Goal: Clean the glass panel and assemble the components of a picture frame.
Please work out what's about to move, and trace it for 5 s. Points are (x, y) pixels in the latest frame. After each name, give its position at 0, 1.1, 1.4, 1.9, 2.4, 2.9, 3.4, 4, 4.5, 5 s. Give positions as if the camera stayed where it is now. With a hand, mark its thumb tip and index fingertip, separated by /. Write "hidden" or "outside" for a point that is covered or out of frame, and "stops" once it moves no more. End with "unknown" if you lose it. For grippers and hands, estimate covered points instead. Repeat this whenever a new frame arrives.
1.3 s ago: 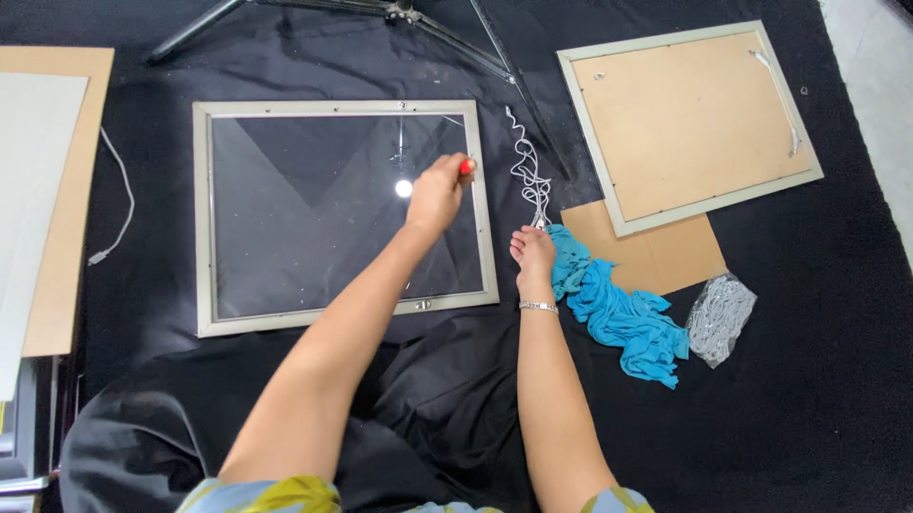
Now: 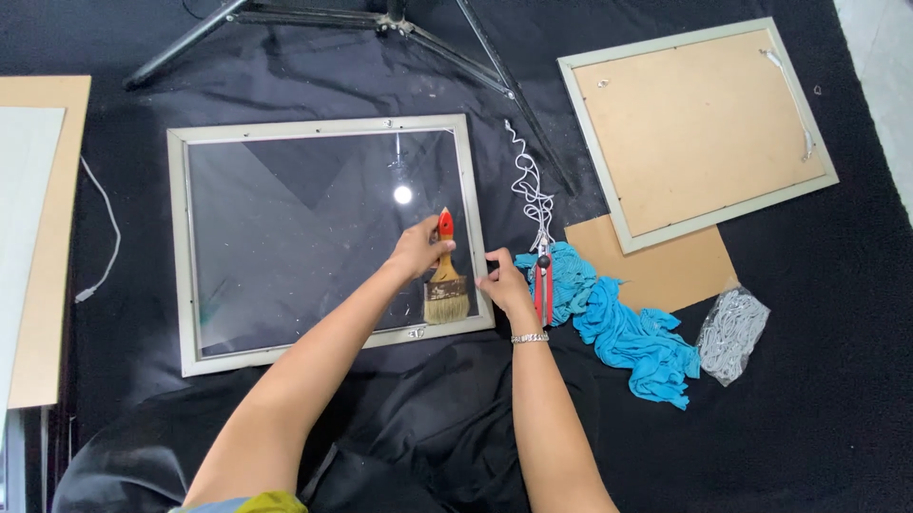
paintbrush with red-tipped handle: (445, 268) (425, 110) (408, 121) (413, 140) (160, 160) (408, 154) (371, 177) (326, 206) (346, 205) (249, 256)
left hand: (457, 244)/(448, 230) (416, 87)/(401, 83) (398, 94)/(382, 80) (396, 119)/(383, 116) (138, 147)/(122, 150) (391, 141)/(381, 136) (132, 158)/(126, 161) (307, 197)/(297, 195) (338, 200)/(332, 201) (231, 247)/(219, 246)
right hand: (478, 279)/(487, 257) (487, 258)/(486, 255) (488, 260)/(488, 256) (492, 261)/(490, 259) (493, 259)/(488, 259) stops

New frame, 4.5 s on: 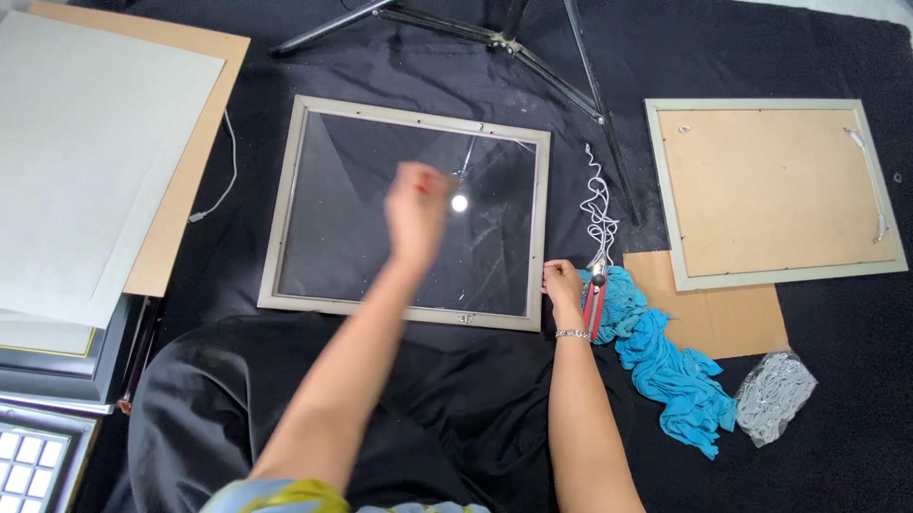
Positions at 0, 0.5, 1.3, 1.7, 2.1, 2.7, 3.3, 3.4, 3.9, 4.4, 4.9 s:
paintbrush with red-tipped handle: (439, 187) (341, 216) (369, 252) (372, 238) (442, 277) (316, 259) (260, 243) (277, 260) (294, 150) (298, 46) (279, 33)
left hand: (433, 181)/(429, 181) (327, 204)/(320, 201) (361, 247)/(355, 244) (369, 238)/(366, 235) (427, 260)/(420, 256) (308, 250)/(302, 242) (261, 235)/(251, 230) (275, 242)/(268, 238) (297, 159)/(290, 147) (304, 56)/(298, 49) (287, 43)/(288, 41)

